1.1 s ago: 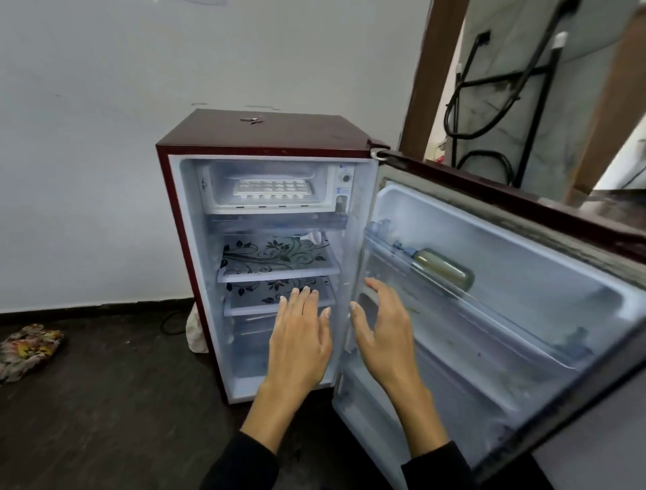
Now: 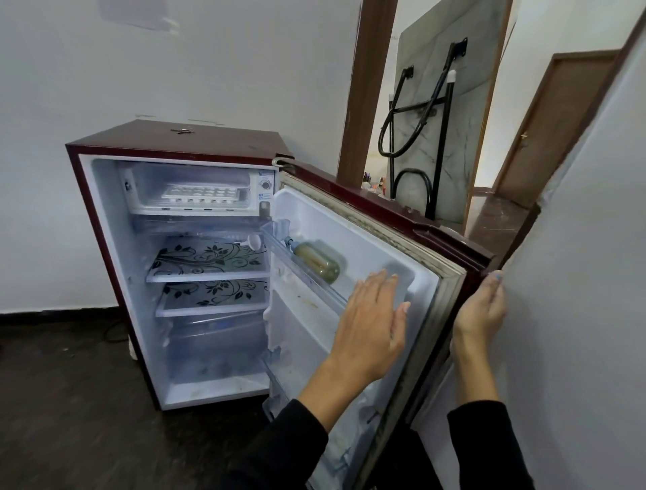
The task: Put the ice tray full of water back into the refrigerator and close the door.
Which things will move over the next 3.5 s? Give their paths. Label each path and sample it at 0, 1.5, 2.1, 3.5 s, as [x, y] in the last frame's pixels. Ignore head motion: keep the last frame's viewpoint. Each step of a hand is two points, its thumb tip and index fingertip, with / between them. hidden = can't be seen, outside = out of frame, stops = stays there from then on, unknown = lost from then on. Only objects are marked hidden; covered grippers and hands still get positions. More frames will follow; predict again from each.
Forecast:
maroon refrigerator door: [358, 308] [174, 303] [125, 259] [152, 235]
left hand: [406, 303]/[395, 277] [103, 265]/[104, 234] [45, 212]/[52, 187] [72, 170]/[69, 148]
right hand: [500, 276]/[480, 279] [199, 293]/[193, 292] [58, 258]/[104, 250] [60, 215]/[84, 220]

